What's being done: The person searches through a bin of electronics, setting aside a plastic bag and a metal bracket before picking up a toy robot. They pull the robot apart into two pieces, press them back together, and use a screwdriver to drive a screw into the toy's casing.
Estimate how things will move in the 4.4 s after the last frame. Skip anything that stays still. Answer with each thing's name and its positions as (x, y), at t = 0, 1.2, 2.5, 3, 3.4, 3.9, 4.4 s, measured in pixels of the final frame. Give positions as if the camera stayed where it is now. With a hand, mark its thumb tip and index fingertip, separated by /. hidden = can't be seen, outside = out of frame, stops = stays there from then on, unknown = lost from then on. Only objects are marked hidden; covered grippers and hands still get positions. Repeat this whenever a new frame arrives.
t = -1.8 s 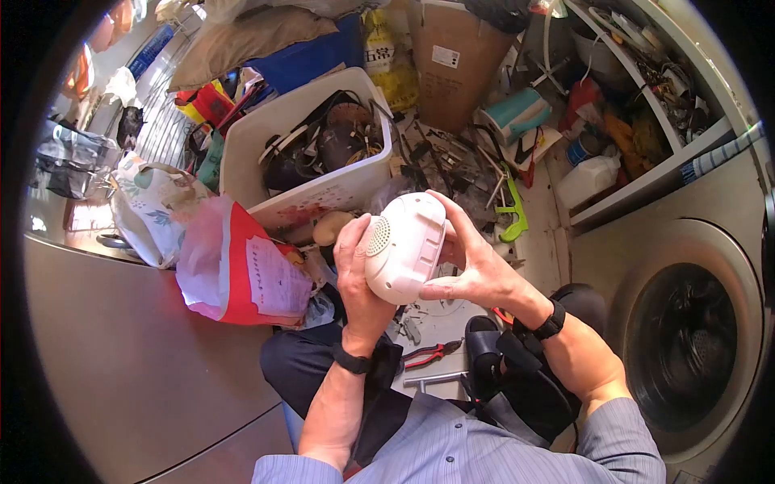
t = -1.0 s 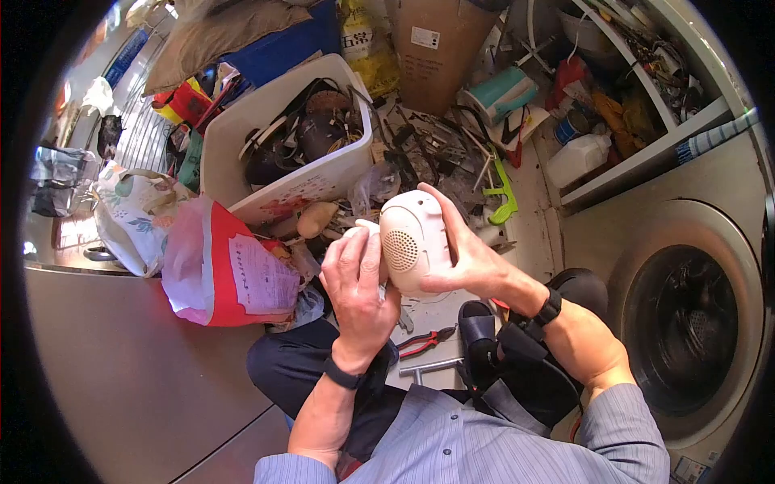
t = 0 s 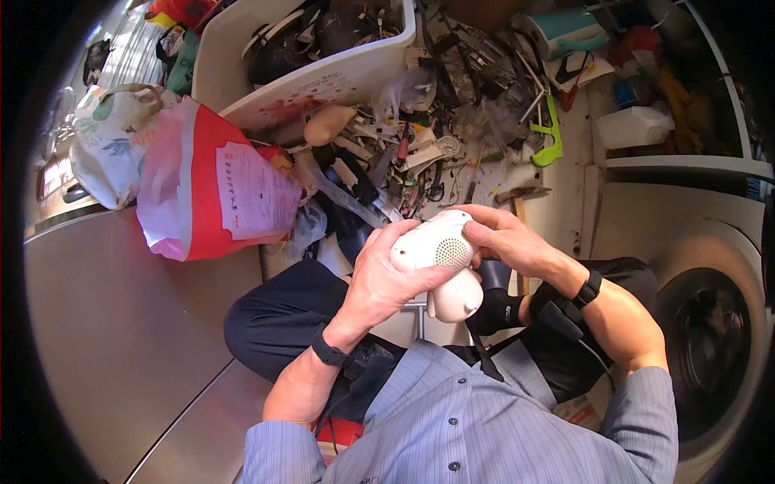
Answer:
white toy robot: (440, 260) (448, 296) (330, 196) (250, 188) (308, 174) (377, 258) (394, 263)
red-handled screwdriver: (404, 139) (404, 139) (404, 139) (404, 139) (424, 153) (478, 198) (472, 291)
left hand: (446, 272)/(418, 229) (445, 306)/(442, 268) (288, 197)/(300, 180) (199, 202)/(213, 183) (302, 183)/(276, 152) (384, 277)/(333, 208) (412, 288)/(360, 225)
right hand: (463, 229)/(445, 217) (454, 294)/(443, 263) (483, 239)/(484, 237) (453, 207)/(454, 200) (402, 147)/(413, 141) (498, 215)/(492, 197) (492, 320)/(501, 295)

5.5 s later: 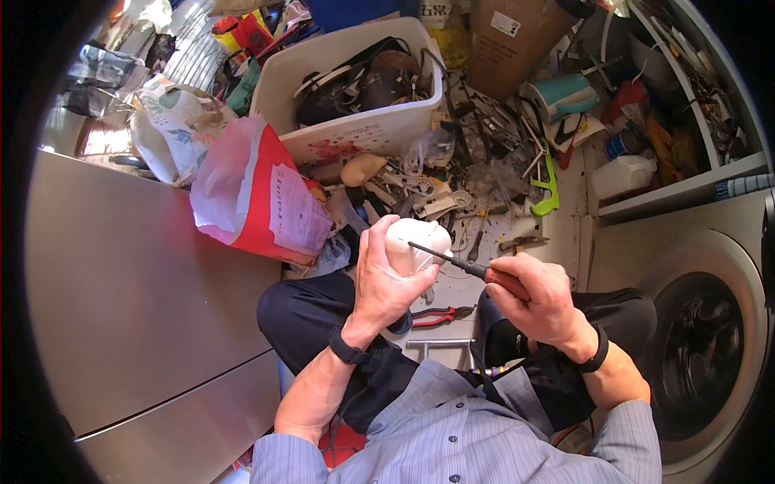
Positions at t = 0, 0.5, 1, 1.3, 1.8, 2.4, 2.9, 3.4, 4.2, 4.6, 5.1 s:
white toy robot: (415, 246) (409, 241) (412, 250) (409, 251) (409, 233) (417, 231) (415, 228) (416, 227) (414, 226) (403, 217) (393, 215)
red-handled screwdriver: (476, 270) (474, 271) (466, 275) (463, 280) (476, 260) (475, 235) (471, 225) stops
left hand: (431, 266)/(394, 218) (424, 262)/(390, 213) (423, 273)/(401, 223) (420, 271)/(399, 222) (426, 257)/(390, 207) (436, 247)/(400, 208) (431, 240)/(396, 205) (435, 238)/(404, 206) (431, 238)/(396, 203) (424, 230)/(377, 192) (418, 230)/(366, 191)
right hand: (492, 284)/(497, 264) (481, 277)/(474, 272) (469, 285)/(470, 284) (470, 276)/(458, 295) (497, 227)/(476, 239) (507, 207)/(491, 230) (487, 209)/(496, 214) (492, 201)/(494, 206) (485, 215)/(494, 198) (488, 210)/(489, 205) (487, 209)/(492, 199)

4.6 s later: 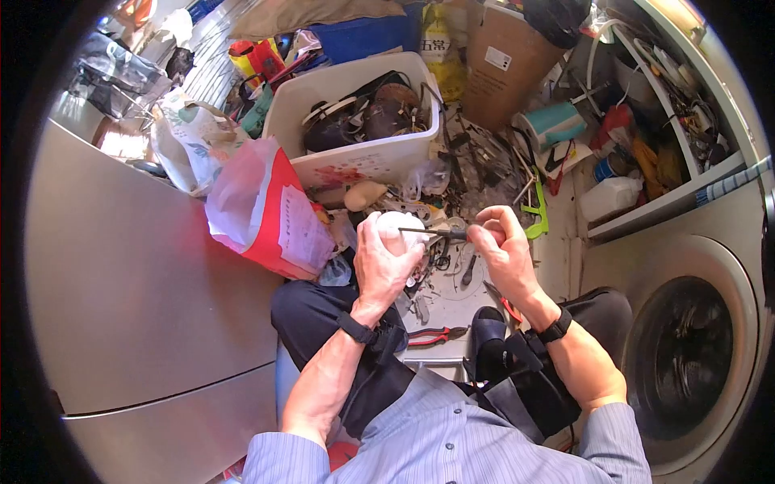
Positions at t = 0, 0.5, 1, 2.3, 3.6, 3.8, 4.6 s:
red-handled screwdriver: (458, 235) (455, 236) (453, 234) (453, 223) (451, 220) (452, 222) (507, 186)
left hand: (419, 245)/(379, 211) (414, 244)/(370, 209) (417, 247)/(374, 216) (421, 246)/(384, 217) (425, 246)/(396, 221) unknown
right hand: (473, 225)/(475, 222) (472, 224)/(477, 216) (464, 230)/(475, 219) (467, 220)/(475, 204) (461, 222)/(471, 205) (467, 226)/(472, 212) (530, 206)/(525, 197)

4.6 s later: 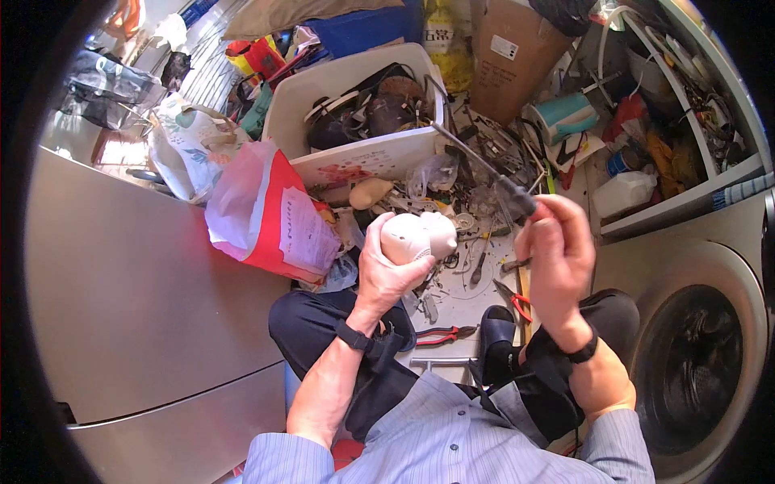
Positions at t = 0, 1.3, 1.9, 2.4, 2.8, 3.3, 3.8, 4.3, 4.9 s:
white toy robot: (417, 238) (429, 246) (437, 256) (445, 270) (451, 276) (451, 296) (461, 321) (465, 331) (463, 321)
red-handled screwdriver: (512, 195) (500, 207) (480, 214) (499, 223) (508, 234) (493, 259) (480, 280) stops
left hand: (432, 260)/(395, 218) (442, 265)/(412, 224) (442, 280)/(416, 223) (428, 287)/(420, 223) (428, 292)/(433, 228) (444, 307)/(436, 258) (453, 331)/(443, 292) (455, 331)/(451, 311) (447, 299)/(449, 295)
right hand: (537, 218)/(531, 207) (486, 216)/(494, 221) (470, 226)/(460, 223) (481, 233)/(470, 237) (486, 246)/(480, 250) (482, 266)/(475, 277) (474, 285)/(473, 301) (473, 294)/(474, 310) (479, 289)/(474, 304)

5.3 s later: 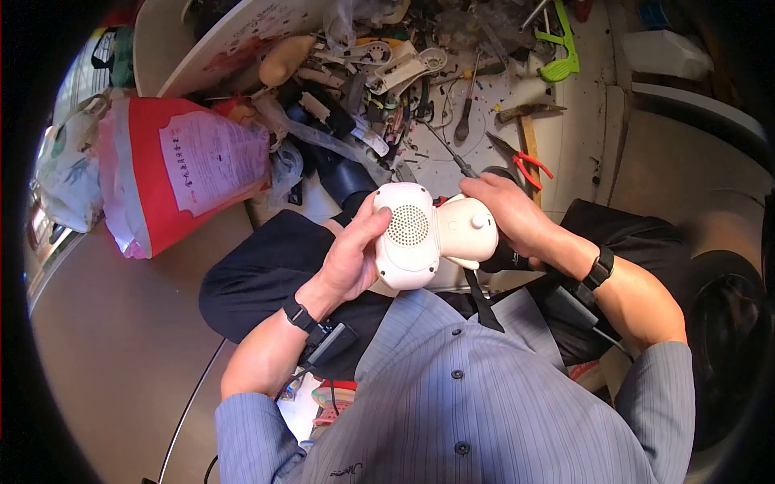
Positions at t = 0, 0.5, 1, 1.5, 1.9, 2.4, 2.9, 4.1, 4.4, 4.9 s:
white toy robot: (432, 234) (421, 234) (419, 232) (427, 231) (459, 227) (493, 278) (507, 279) (328, 170) stops
red-handled screwdriver: (465, 169) (459, 177) (459, 167) (461, 175) (493, 126) (491, 151) (579, 96) (480, 260) (490, 249) (485, 245)
left hand: (388, 207)/(407, 190) (377, 203)/(404, 185) (377, 193)/(424, 202) (411, 217)/(417, 180) (436, 280)/(448, 197) (491, 271)/(506, 240) (502, 297)/(534, 227) (317, 213)/(322, 108) (327, 220)/(324, 110) (321, 199)/(325, 110)
right hand: (463, 179)/(461, 198) (461, 190)/(469, 210) (466, 181)/(468, 210) (462, 193)/(474, 200) (489, 148)/(496, 143) (488, 172)/(490, 159) (589, 109)/(536, 117) (513, 276)/(508, 257) (528, 266)/(523, 244) (519, 263)/(516, 247)

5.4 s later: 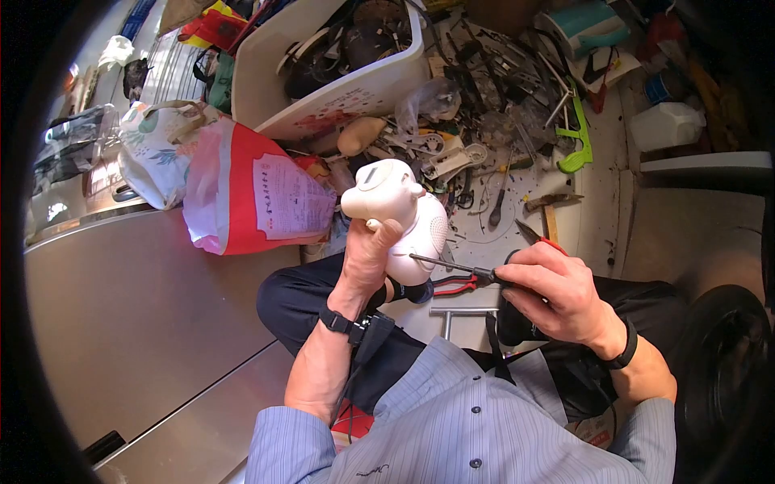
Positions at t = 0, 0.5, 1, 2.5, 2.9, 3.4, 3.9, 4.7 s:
white toy robot: (398, 218) (416, 226) (423, 243) (435, 257) (426, 244) (431, 253) (440, 248) (432, 255)
red-handled screwdriver: (487, 275) (487, 279) (490, 296) (473, 313) (484, 292) (480, 293) (483, 286) (481, 307)
left hand: (391, 226)/(397, 180) (436, 237)/(427, 201) (423, 252)/(432, 205) (448, 273)/(446, 218) (435, 242)/(443, 210) (443, 243)/(449, 219) (458, 240)/(463, 218) (445, 255)/(456, 218)
right hand: (511, 290)/(505, 273) (501, 293)/(497, 277) (506, 308)/(490, 296) (484, 324)/(466, 320) (499, 289)/(484, 289) (485, 306)/(488, 290) (490, 304)/(498, 295) (488, 304)/(481, 325)

